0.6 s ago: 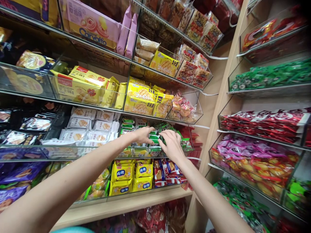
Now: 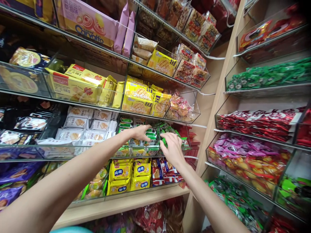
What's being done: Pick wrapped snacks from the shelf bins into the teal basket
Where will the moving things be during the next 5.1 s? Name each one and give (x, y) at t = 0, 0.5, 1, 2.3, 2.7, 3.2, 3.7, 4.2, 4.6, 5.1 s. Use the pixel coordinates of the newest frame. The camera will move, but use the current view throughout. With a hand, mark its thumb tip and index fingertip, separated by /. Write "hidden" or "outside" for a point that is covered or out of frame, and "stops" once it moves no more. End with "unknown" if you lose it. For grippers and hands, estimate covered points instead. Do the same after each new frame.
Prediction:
left hand: (151, 140)/(152, 128) (152, 133)/(151, 128) (153, 134)/(151, 130) (151, 135)/(151, 132) (148, 134)/(144, 132) (151, 138)/(145, 144) (151, 139)/(146, 142) (143, 142)/(142, 142) (93, 183)/(94, 188) (113, 174)/(109, 177)
right hand: (162, 141)/(159, 137) (157, 144)/(154, 139) (153, 144)/(151, 141) (150, 146)/(152, 136) (150, 144)/(153, 133) (150, 143)/(153, 133) (150, 144)/(153, 132) (154, 151)/(156, 138) (142, 179)/(141, 170) (134, 174)/(136, 166)

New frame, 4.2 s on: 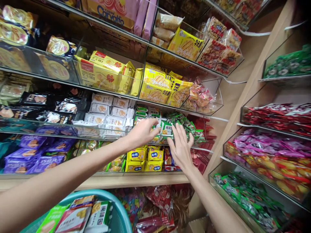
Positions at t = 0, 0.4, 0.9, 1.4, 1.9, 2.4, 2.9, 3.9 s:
yellow snack packet: (137, 154) (137, 154) (136, 156) (137, 155) (135, 161) (115, 216) outside outside
left hand: (159, 129)/(158, 129) (115, 160)/(116, 163) (130, 155)/(126, 157) (132, 153)/(129, 156) (128, 158)/(129, 161) (110, 202)/(106, 207) outside unknown
right hand: (169, 139)/(171, 126) (155, 162)/(155, 155) (148, 157)/(149, 151) (149, 157)/(151, 150) (149, 167)/(156, 157) outside/(145, 205) outside/(121, 215) outside

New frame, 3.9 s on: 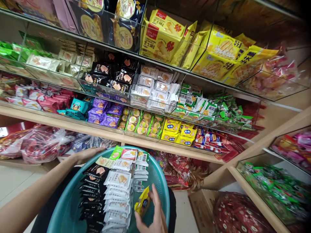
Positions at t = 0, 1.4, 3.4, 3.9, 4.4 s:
teal plastic basket: hidden (115, 197) (132, 172) (138, 164) (133, 171)
yellow snack packet: (143, 203) (144, 198) (156, 186) stops

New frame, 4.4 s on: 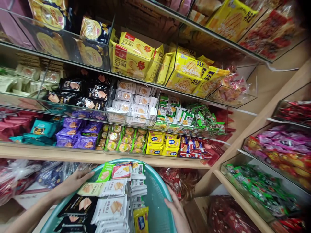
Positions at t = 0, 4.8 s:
teal plastic basket: (112, 206) (105, 227)
bunch of yellow snack packets: (155, 138) (143, 167)
left hand: (98, 174)/(98, 177) (96, 181)/(98, 153)
right hand: (167, 193)/(167, 183) (144, 172)/(143, 161)

